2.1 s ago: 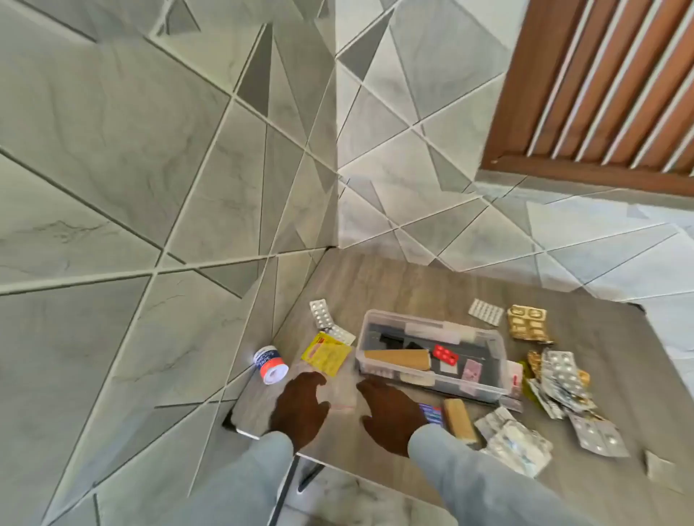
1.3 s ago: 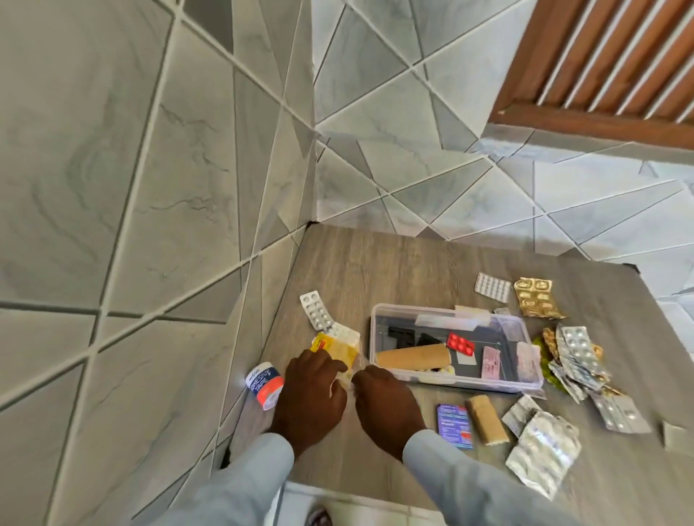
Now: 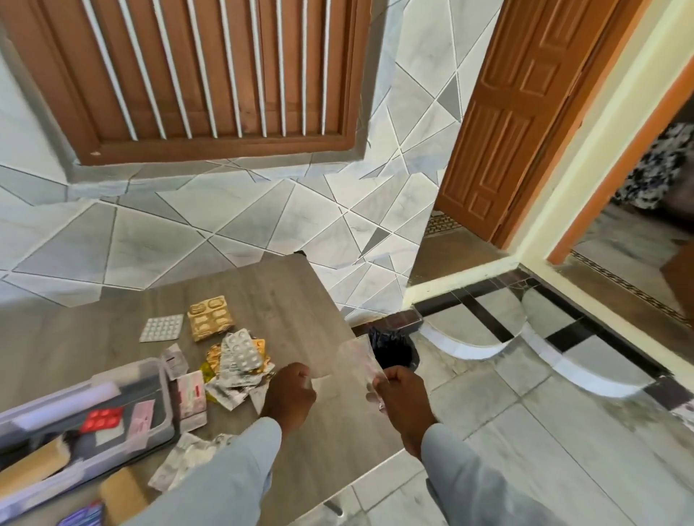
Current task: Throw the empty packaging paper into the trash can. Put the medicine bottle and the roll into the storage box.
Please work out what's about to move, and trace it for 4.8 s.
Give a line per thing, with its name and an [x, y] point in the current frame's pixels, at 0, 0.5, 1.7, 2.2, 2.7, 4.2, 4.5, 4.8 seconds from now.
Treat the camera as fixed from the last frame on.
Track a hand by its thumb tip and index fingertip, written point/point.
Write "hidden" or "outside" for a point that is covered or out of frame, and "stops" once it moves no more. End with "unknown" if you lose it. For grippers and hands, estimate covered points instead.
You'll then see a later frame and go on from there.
clear plastic wrapper: [361, 363] [364, 369] [410, 333] [392, 361] [388, 377] hidden hidden hidden
beige paper scrap: [322, 387] hidden [413, 304] [384, 328] [378, 348] hidden hidden hidden
left hand: [310, 392]/[311, 376] [321, 372]/[325, 364] [415, 300]/[412, 299] [384, 326]/[386, 324] [386, 348]/[384, 350] [347, 263]/[345, 248] [119, 514]/[144, 453] unknown
right hand: [376, 381]/[373, 384] [370, 351]/[367, 352] [429, 297]/[427, 299] [403, 327]/[401, 332] [397, 349]/[397, 351] [374, 215]/[361, 199] [299, 288]/[268, 264] [105, 447]/[73, 426]

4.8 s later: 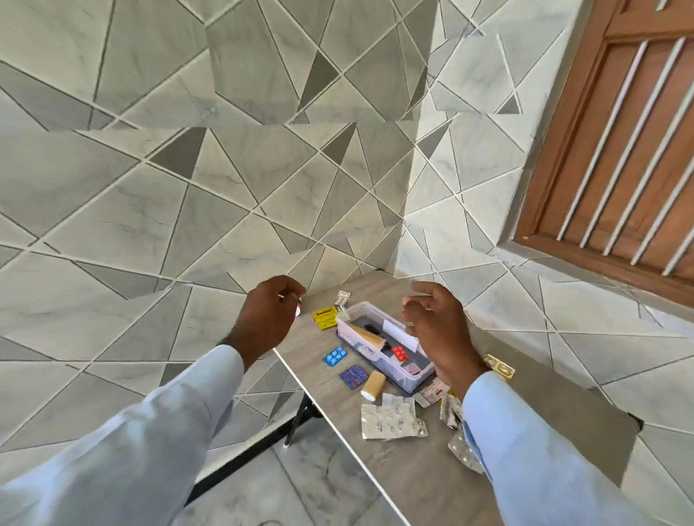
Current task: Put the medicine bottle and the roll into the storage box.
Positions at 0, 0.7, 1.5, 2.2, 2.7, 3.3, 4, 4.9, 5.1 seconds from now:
white medicine bottle with blue and orange label: [296, 308] [296, 308] [305, 317] [313, 325] [331, 328] [361, 305] [362, 319] hidden hidden
short tan bandage roll: [373, 385] [373, 385] [373, 385] [371, 378] [370, 373] [381, 311] [372, 321] stops
left hand: [290, 294]/[305, 293] [309, 287]/[315, 285] [297, 302]/[308, 292] [318, 321]/[327, 310] [333, 323]/[343, 313] [356, 304]/[373, 293] [359, 312]/[367, 307] [362, 312]/[373, 312] [366, 316]/[372, 317]
right hand: [404, 300]/[405, 287] [362, 291]/[363, 284] [324, 305]/[327, 302] [358, 344]/[363, 348] [365, 369]/[376, 377] [376, 310]/[383, 317] [371, 322]/[379, 327] [375, 323]/[378, 325] [380, 325]/[384, 327]

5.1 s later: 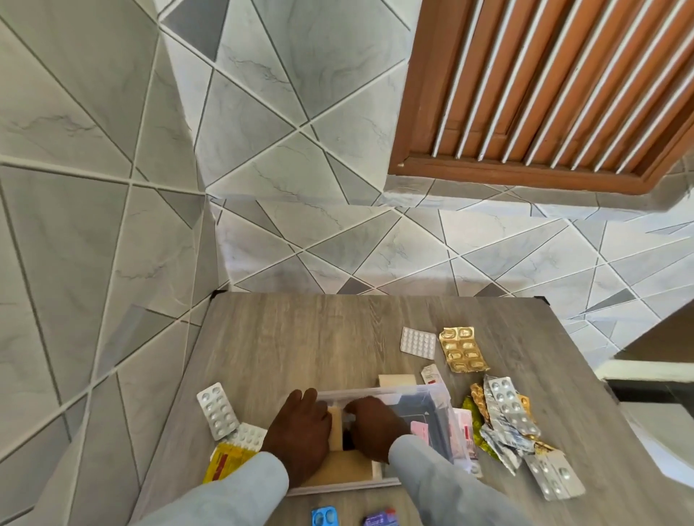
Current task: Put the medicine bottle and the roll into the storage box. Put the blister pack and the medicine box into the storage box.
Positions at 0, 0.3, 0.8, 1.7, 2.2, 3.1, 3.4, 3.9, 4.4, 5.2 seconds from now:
cream gauze roll: [397, 381] [397, 381] [388, 348] [351, 417] [355, 425] stops
blue blister pack: [324, 517] [324, 517] [324, 517] [324, 517] [324, 517] outside outside outside [284, 447] [273, 418]
purple medicine box: [381, 519] [381, 519] [381, 519] [381, 519] [381, 519] outside outside outside [315, 442] [300, 413]
large silver foil blister packs: [493, 515] [493, 515] [493, 515] [493, 515] [493, 515] outside outside outside [387, 447] [323, 448]
left hand: [321, 430]/[319, 413] [350, 404]/[347, 408] [376, 363]/[373, 364] [333, 433]/[339, 412] [367, 496]/[350, 503] outside outside outside [305, 454]/[296, 441] [283, 412]/[282, 401]
right hand: [353, 424]/[348, 412] [407, 370]/[400, 353] [386, 358]/[392, 343] [344, 424]/[361, 424] [456, 481]/[459, 485] outside outside [508, 524]/[503, 508] [402, 428]/[400, 416] [333, 441]/[340, 419]

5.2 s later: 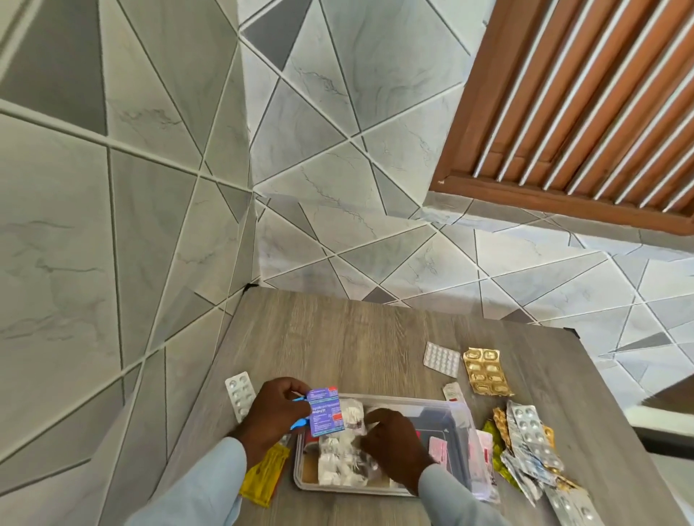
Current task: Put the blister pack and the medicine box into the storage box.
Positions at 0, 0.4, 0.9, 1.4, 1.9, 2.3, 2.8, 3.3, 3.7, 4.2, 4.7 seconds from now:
blue blister pack: [300, 412] [332, 434] [340, 426] [327, 419] stops
purple medicine box: [324, 411] [363, 415] [367, 428] [365, 430] [365, 430] [365, 430] [365, 430] [365, 430] hidden hidden hidden
yellow medicine packet: [264, 474] [264, 474] [264, 474] [264, 474] [255, 461] [260, 454] [252, 464] [362, 418] [365, 446] [362, 455] [357, 453]
silver ten-pill blister strip: [241, 395] [241, 395] [241, 395] [241, 395] [236, 388] [243, 377] [344, 340] [414, 411] [398, 423] [375, 435] [357, 434]
left hand: [310, 407]/[310, 397] [334, 436]/[334, 422] [338, 434]/[329, 434] [265, 427]/[234, 407] [254, 465]/[232, 428] [251, 456]/[241, 418] [255, 440]/[262, 419] [360, 409]/[342, 416] [363, 431]/[342, 417] [363, 442]/[350, 418] [364, 455]/[356, 410]
right hand: [356, 443]/[363, 422] [367, 441]/[362, 431] [363, 435]/[367, 409] [348, 394]/[346, 381] [228, 406]/[252, 376] [243, 393]/[252, 384] [343, 346]/[344, 351] [415, 413]/[407, 408] [402, 424]/[389, 422] [372, 424]/[377, 436] [361, 429]/[367, 406]

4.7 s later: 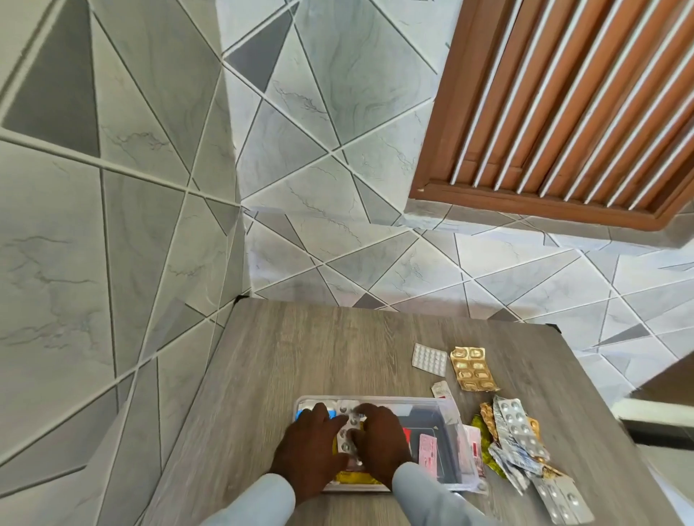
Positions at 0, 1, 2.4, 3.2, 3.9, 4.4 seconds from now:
bunch of silver and orange blister packs: [515, 438] [508, 432] [422, 430] [429, 437] [427, 449] [433, 451]
left hand: [355, 452]/[346, 410] [534, 437]/[516, 417] [411, 428]/[412, 397] [399, 428]/[426, 397] [421, 419]/[427, 411] [430, 428]/[431, 419]
right hand: [352, 428]/[357, 406] [540, 434]/[558, 430] [445, 437]/[452, 412] [458, 429]/[454, 403] [459, 432]/[450, 419] [465, 430]/[453, 427]

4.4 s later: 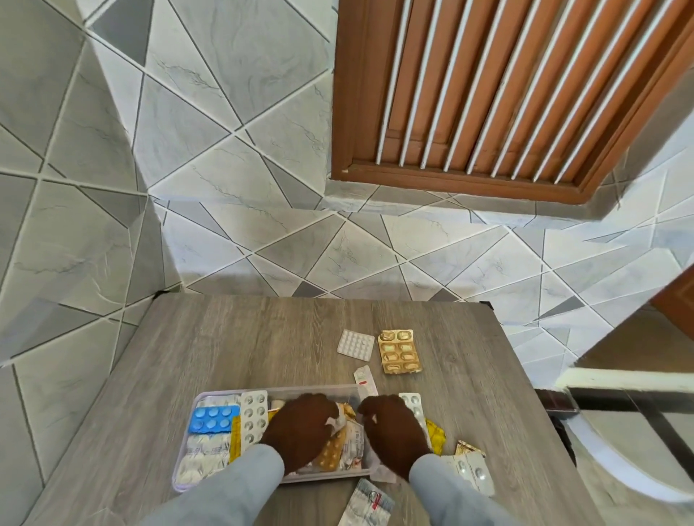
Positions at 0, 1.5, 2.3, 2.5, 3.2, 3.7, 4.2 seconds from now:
bunch of silver and orange blister packs: [338, 438] [337, 423] hidden hidden hidden hidden hidden
grey blister packs with yellow packet: [468, 471] [445, 439] [333, 439] [332, 437] [325, 451] stops
white blister pack of tiny pills: [356, 345] [356, 345] [356, 345] [356, 345] [356, 345] [364, 346] [363, 360]
gold blister pack: [399, 351] [399, 351] [399, 351] [399, 351] [399, 351] [396, 352] [407, 339]
left hand: [331, 415]/[336, 406] [427, 426]/[425, 409] [320, 428]/[322, 399] [312, 425]/[310, 408] [354, 366]/[353, 348] [369, 378]/[370, 328] [367, 369]/[356, 351]
right hand: [367, 415]/[359, 412] [471, 433]/[475, 427] [354, 414]/[351, 410] [349, 427]/[343, 410] [402, 375]/[400, 351] [410, 374]/[399, 358] [419, 359]/[410, 356]

